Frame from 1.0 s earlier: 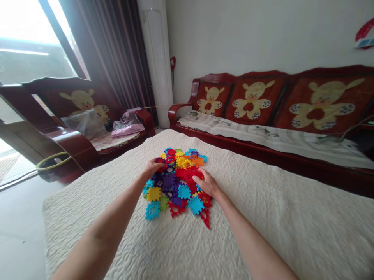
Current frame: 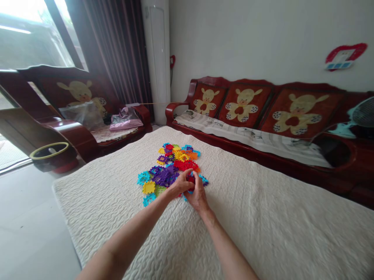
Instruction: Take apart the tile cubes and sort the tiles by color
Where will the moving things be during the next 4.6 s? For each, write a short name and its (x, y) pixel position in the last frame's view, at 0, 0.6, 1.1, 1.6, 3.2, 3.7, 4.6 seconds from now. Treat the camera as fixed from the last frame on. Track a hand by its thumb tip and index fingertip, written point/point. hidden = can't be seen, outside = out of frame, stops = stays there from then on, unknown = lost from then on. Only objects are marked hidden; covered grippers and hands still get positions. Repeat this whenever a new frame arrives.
pile of colorful plastic tiles: (172, 170) (174, 174) (184, 175) (189, 180) (183, 187) (191, 188) (199, 202)
left hand: (194, 186)/(194, 169) (170, 147)/(168, 146) (184, 148)/(181, 146) (202, 154)/(200, 157) (176, 154)/(173, 152) (192, 167)/(192, 166) (168, 169)/(168, 165)
right hand: (185, 187)/(192, 172) (203, 185)/(204, 173) (206, 185)/(210, 174) (231, 178)/(231, 175) (241, 176)/(238, 176) (233, 182)/(230, 181) (253, 243)/(253, 232)

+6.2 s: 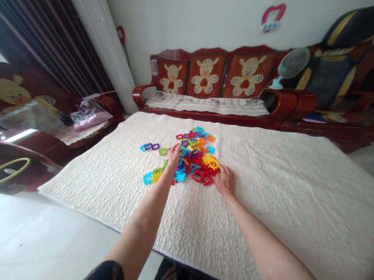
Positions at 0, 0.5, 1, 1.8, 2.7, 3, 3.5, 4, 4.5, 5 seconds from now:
pile of colorful plastic tiles: (187, 159) (187, 160) (193, 157) (192, 159) (198, 158) (198, 158) (202, 155) (205, 158) (202, 164) (204, 163)
left hand: (177, 146)/(177, 145) (150, 169)/(151, 167) (172, 159)/(167, 156) (153, 144)/(151, 143) (187, 152)/(186, 150) (178, 170)/(176, 164) (195, 166)/(192, 161) (195, 158)/(195, 156) (184, 131)/(183, 131) (198, 134)/(197, 136)
right hand: (220, 174)/(218, 168) (219, 174)/(218, 168) (220, 174)/(218, 168) (220, 174)/(218, 167) (222, 173)/(221, 165) (215, 173)/(219, 164) (199, 188)/(207, 169) (224, 172)/(228, 163) (236, 159)/(235, 158) (237, 160)/(235, 158)

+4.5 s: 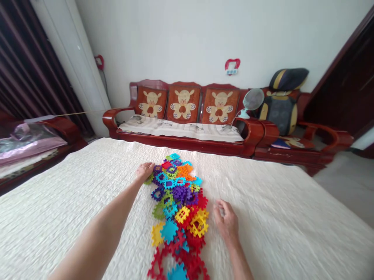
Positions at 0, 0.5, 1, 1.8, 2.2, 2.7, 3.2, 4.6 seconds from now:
pile of colorful plastic tiles: (177, 208) (178, 209) (177, 209) (176, 213) (176, 219) (179, 218) (183, 214) (178, 211)
left hand: (154, 164)/(154, 164) (170, 169)/(170, 170) (179, 154)/(177, 152) (185, 164)/(183, 164) (199, 170)/(197, 165) (194, 176)/(195, 176) (186, 211)/(189, 199) (177, 259)/(171, 229)
right hand: (216, 206)/(216, 201) (217, 207)/(215, 203) (218, 207)/(215, 202) (217, 206)/(215, 201) (217, 206)/(214, 201) (216, 205)/(214, 200) (215, 205)/(212, 200) (181, 276)/(193, 237)

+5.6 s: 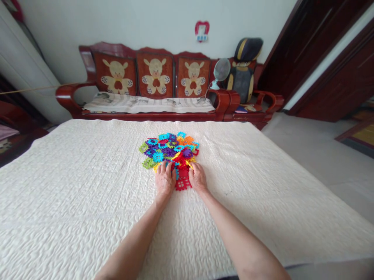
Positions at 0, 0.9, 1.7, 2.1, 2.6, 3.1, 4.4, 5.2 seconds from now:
yellow tile with arched opening: (190, 163) (192, 163) (194, 165) (193, 166) (192, 167) (194, 170) (198, 165) (198, 165)
left hand: (173, 169)/(172, 163) (169, 160)/(171, 155) (181, 156)/(181, 150) (180, 156)/(181, 152) (179, 155)/(181, 154) stops
right hand: (191, 168)/(187, 162) (194, 166)/(191, 163) (196, 165)/(195, 160) (196, 166)/(195, 161) (195, 166)/(193, 162) (197, 169)/(194, 164) (191, 157)/(190, 148) (197, 153)/(197, 152)

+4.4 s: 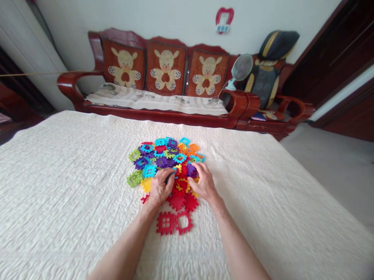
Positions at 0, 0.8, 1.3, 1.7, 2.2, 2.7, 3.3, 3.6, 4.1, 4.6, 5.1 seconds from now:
solid purple square tile: (192, 170) (193, 172) (196, 168) (200, 164) (219, 157) (219, 167) (223, 171) (218, 174) (211, 173) stops
purple tile with arched opening: hidden hidden hidden (199, 168) (217, 163) (215, 174) stops
left hand: (173, 175)/(176, 172) (174, 175)/(176, 172) (174, 174)/(177, 172) (174, 174)/(177, 172) (175, 174)/(177, 171) (175, 175)/(177, 172) (174, 179)/(177, 176) (175, 177)/(177, 175) (196, 216)/(201, 199) (197, 202)/(199, 189) (197, 202)/(200, 191)
right hand: (191, 177)/(191, 164) (199, 174)/(199, 171) (202, 168)/(201, 168) (206, 164)/(204, 164) (222, 160)/(223, 160) (223, 165)/(221, 165) (226, 169)/(225, 169) (219, 175)/(217, 169) (212, 178)/(209, 169) stops

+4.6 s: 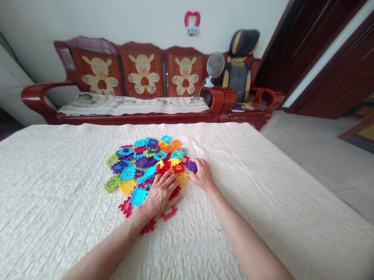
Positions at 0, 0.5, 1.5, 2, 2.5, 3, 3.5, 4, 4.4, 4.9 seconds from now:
purple tile with arched opening: (193, 168) (194, 167) (196, 168) (207, 163) (206, 166) (206, 165) (216, 173) (223, 180) stops
left hand: (179, 196)/(181, 183) (179, 195)/(182, 184) (179, 195)/(182, 185) (179, 194)/(181, 185) (179, 194)/(181, 185) (179, 194)/(181, 185) (182, 193)/(184, 186) (197, 204)/(201, 200) (196, 202)/(202, 198) (197, 202)/(201, 197)
right hand: (192, 172)/(190, 161) (193, 171)/(191, 160) (194, 175)/(191, 158) (206, 161)/(203, 160) (211, 160)/(211, 154) (203, 168)/(206, 157) (214, 177)/(217, 166) (221, 184)/(224, 173) (219, 185)/(224, 172) (222, 185)/(227, 169)

